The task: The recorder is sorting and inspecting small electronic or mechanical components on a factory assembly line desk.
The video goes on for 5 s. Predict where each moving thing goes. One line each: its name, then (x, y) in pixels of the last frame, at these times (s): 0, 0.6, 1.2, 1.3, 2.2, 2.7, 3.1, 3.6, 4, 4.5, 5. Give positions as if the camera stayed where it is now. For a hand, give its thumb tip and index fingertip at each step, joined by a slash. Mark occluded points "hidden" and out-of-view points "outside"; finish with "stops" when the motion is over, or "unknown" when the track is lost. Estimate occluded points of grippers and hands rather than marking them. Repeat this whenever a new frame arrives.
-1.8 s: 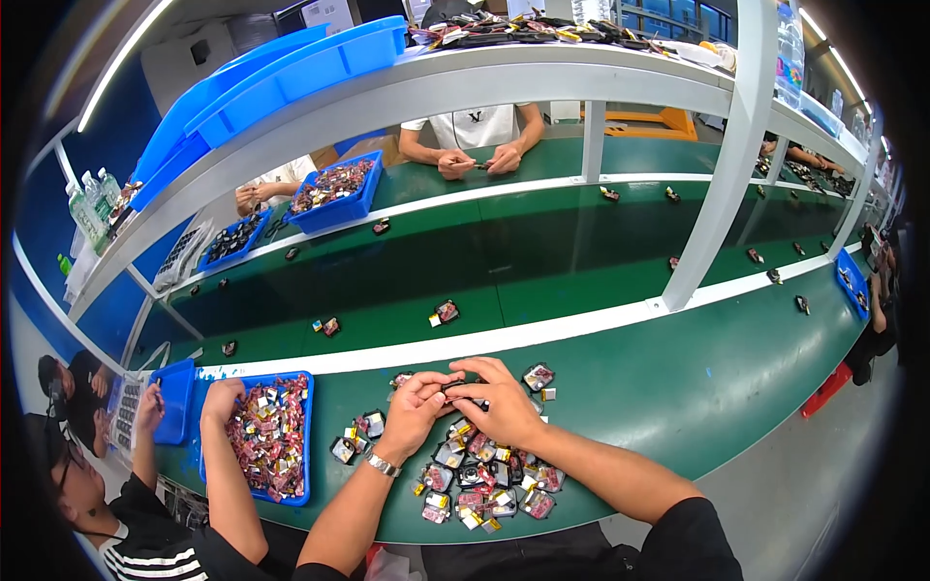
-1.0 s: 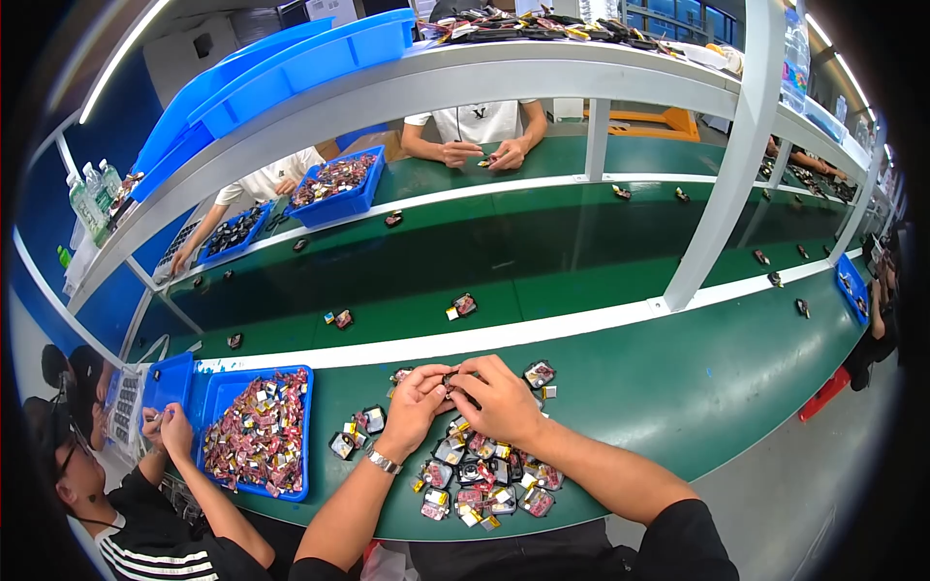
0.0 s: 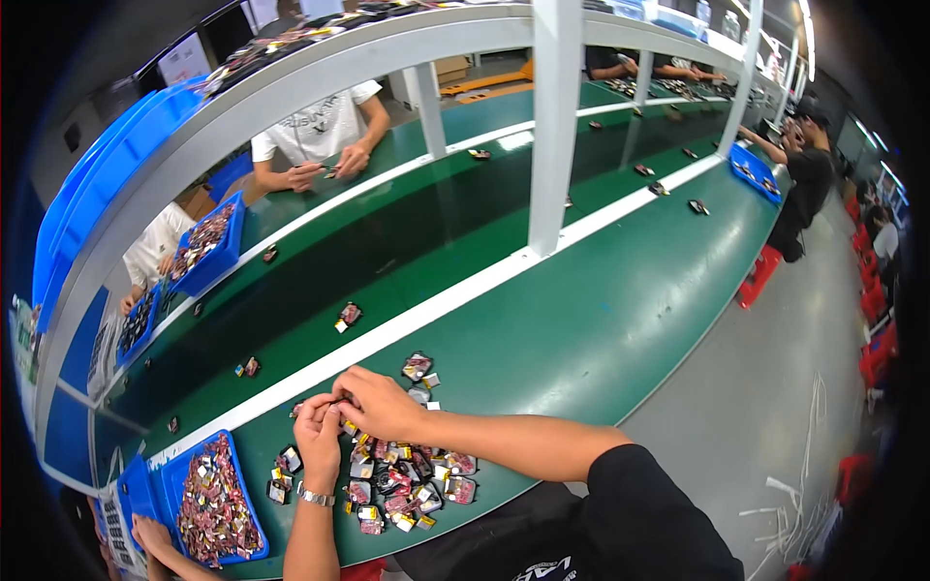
black casing with red circuit board and battery: (340, 402) (449, 255) (463, 246) stops
black casing with red circuit board and battery: (349, 315) (349, 315) (387, 294) (389, 296) (346, 408) (335, 408) (369, 399) (370, 401) (366, 400) stops
left hand: (333, 405)/(334, 396) (330, 409)/(332, 397) (344, 393)/(350, 391) (344, 395)/(349, 392) (322, 393)/(343, 385) (319, 404)/(324, 394) (353, 403)/(357, 387) (358, 409)/(360, 384) (352, 406)/(354, 388) stops
right hand: (343, 404)/(343, 393) (449, 246)/(452, 244) (391, 303)/(400, 275) (381, 315)/(394, 298) (369, 423)/(326, 392) (357, 421)/(338, 409) (374, 409)/(369, 403) (372, 408)/(370, 403) (370, 412)/(365, 407) (365, 411)/(360, 403) (366, 412)/(357, 403)

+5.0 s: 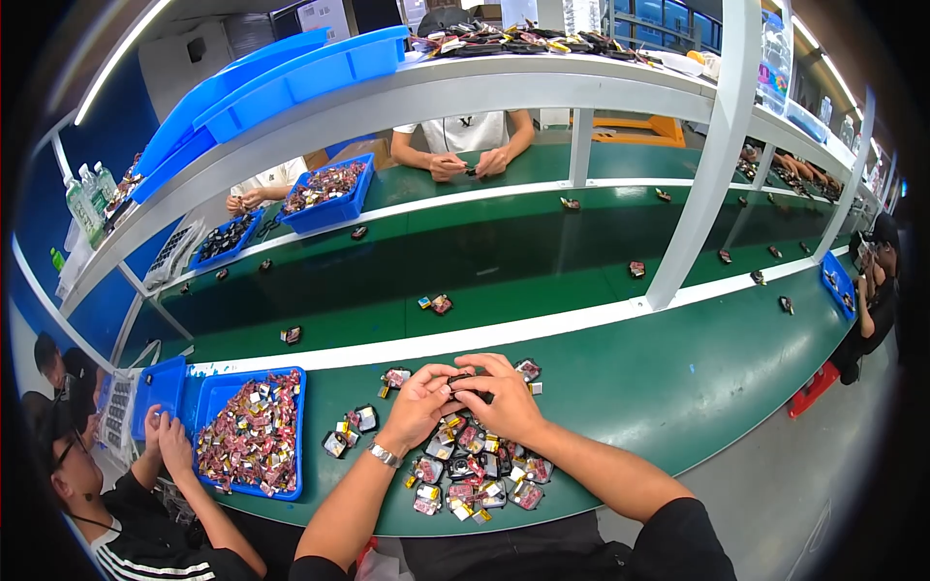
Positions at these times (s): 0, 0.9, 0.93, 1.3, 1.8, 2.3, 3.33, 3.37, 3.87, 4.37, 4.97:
black casing with red circuit board and battery: (462, 385) (456, 383) (454, 382) (456, 382) (460, 378) (542, 281) (585, 278) stops
black casing with red board and blue-tabbed battery: (440, 304) (440, 304) (440, 304) (440, 304) (440, 304) (440, 304) (530, 414) (533, 413) (455, 389) (408, 402) (395, 403)
left hand: (447, 386)/(453, 372) (446, 383)/(451, 367) (446, 383)/(450, 367) (448, 384)/(454, 368) (454, 383)/(454, 371) (438, 375)/(440, 365) (418, 366)/(438, 365) (420, 369)/(440, 367) (443, 374)/(452, 362) (462, 374)/(469, 360) (456, 370)/(465, 358)
right hand: (463, 396)/(458, 385) (465, 386)/(464, 379) (465, 387)/(464, 379) (465, 386)/(464, 376) (466, 383)/(465, 372) (548, 275)/(553, 272) (462, 404)/(449, 368) (463, 405)/(449, 369) (468, 391)/(456, 370) (476, 380)/(469, 370) (479, 377)/(472, 373)

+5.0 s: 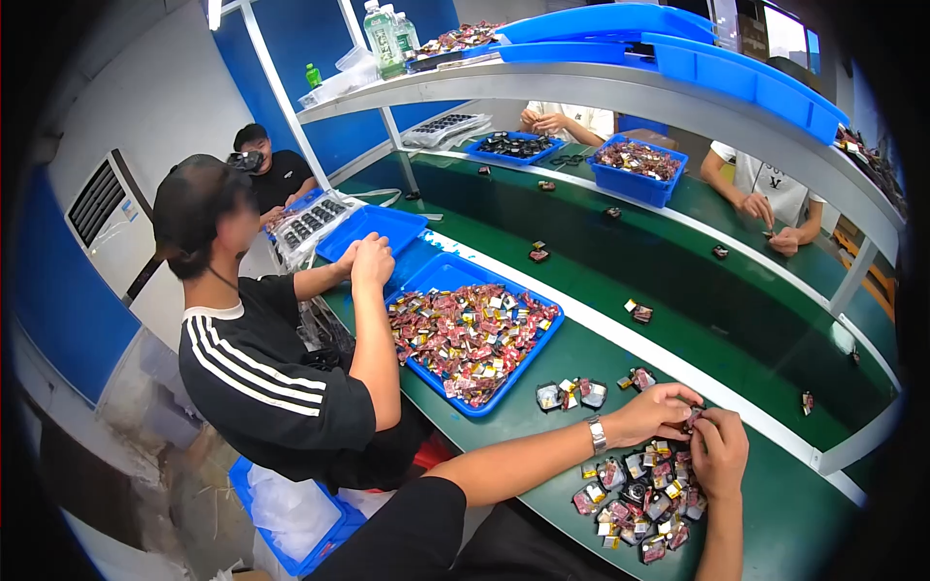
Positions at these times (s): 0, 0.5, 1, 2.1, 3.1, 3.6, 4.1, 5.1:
black casing with red board and blue-tabbed battery: (695, 420) (696, 420) (700, 424) (708, 427) (709, 431) (706, 429) (723, 426) (703, 423)
left hand: (689, 409)/(699, 404) (688, 418)/(699, 410) (688, 426)/(705, 410) (672, 424)/(687, 409) (662, 406)/(660, 401) (672, 418)/(684, 407) (680, 419)/(688, 411) (652, 394)/(659, 380)
right hand: (702, 429)/(704, 422) (694, 436)/(699, 425) (694, 436)/(699, 428) (681, 438)/(684, 428) (674, 418)/(675, 410) (682, 432)/(684, 425) (687, 434)/(690, 425) (666, 425)/(667, 414)

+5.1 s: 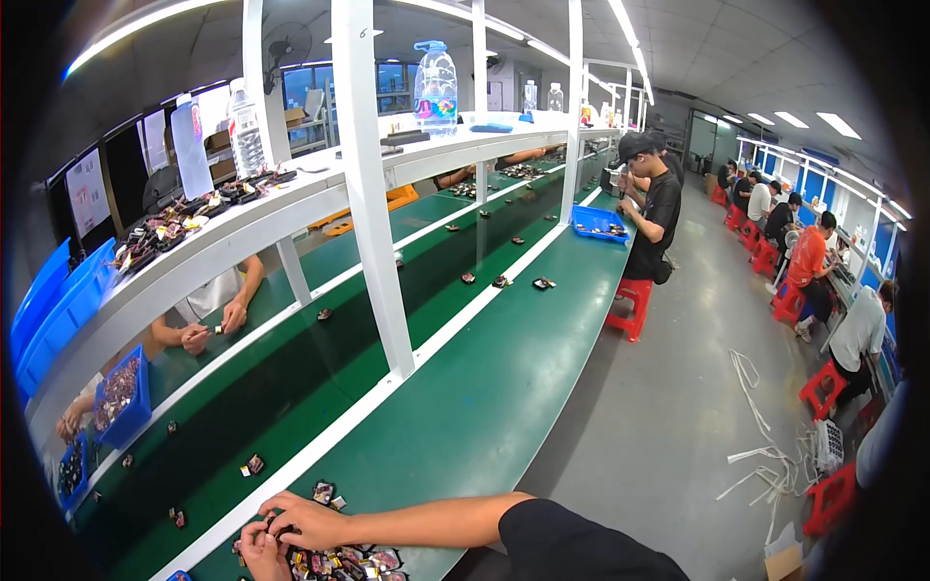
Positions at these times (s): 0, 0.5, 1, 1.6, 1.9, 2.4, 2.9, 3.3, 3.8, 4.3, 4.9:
black casing with red board and blue-tabbed battery: (272, 524) hidden hidden (260, 530) (237, 520) (225, 520) (227, 519) (231, 517) (241, 464) (244, 449) (244, 449)
black casing with red circuit board and battery: (254, 465) (254, 465) (254, 465) (254, 465) (254, 465) (254, 465) (254, 465) (254, 465) (254, 465) (295, 422) (258, 517)
left hand: (267, 534)/(256, 523) (263, 526)/(260, 514) (261, 513)/(256, 502) (269, 526)/(259, 516) (273, 532)/(268, 521) (272, 531)/(268, 515) (276, 529)/(273, 512) (279, 526)/(275, 517) (271, 526)/(260, 512) (281, 524)/(281, 515) (251, 527)/(267, 519)
right hand: (287, 540)/(277, 536) (280, 529)/(275, 526) (274, 525)/(267, 524) (282, 528)/(275, 526) (284, 535)/(272, 528) (286, 531)/(273, 524) (280, 521)/(276, 514) (281, 520)/(276, 511) (264, 447)/(266, 440) (326, 418)/(331, 396) (293, 519)/(257, 488)

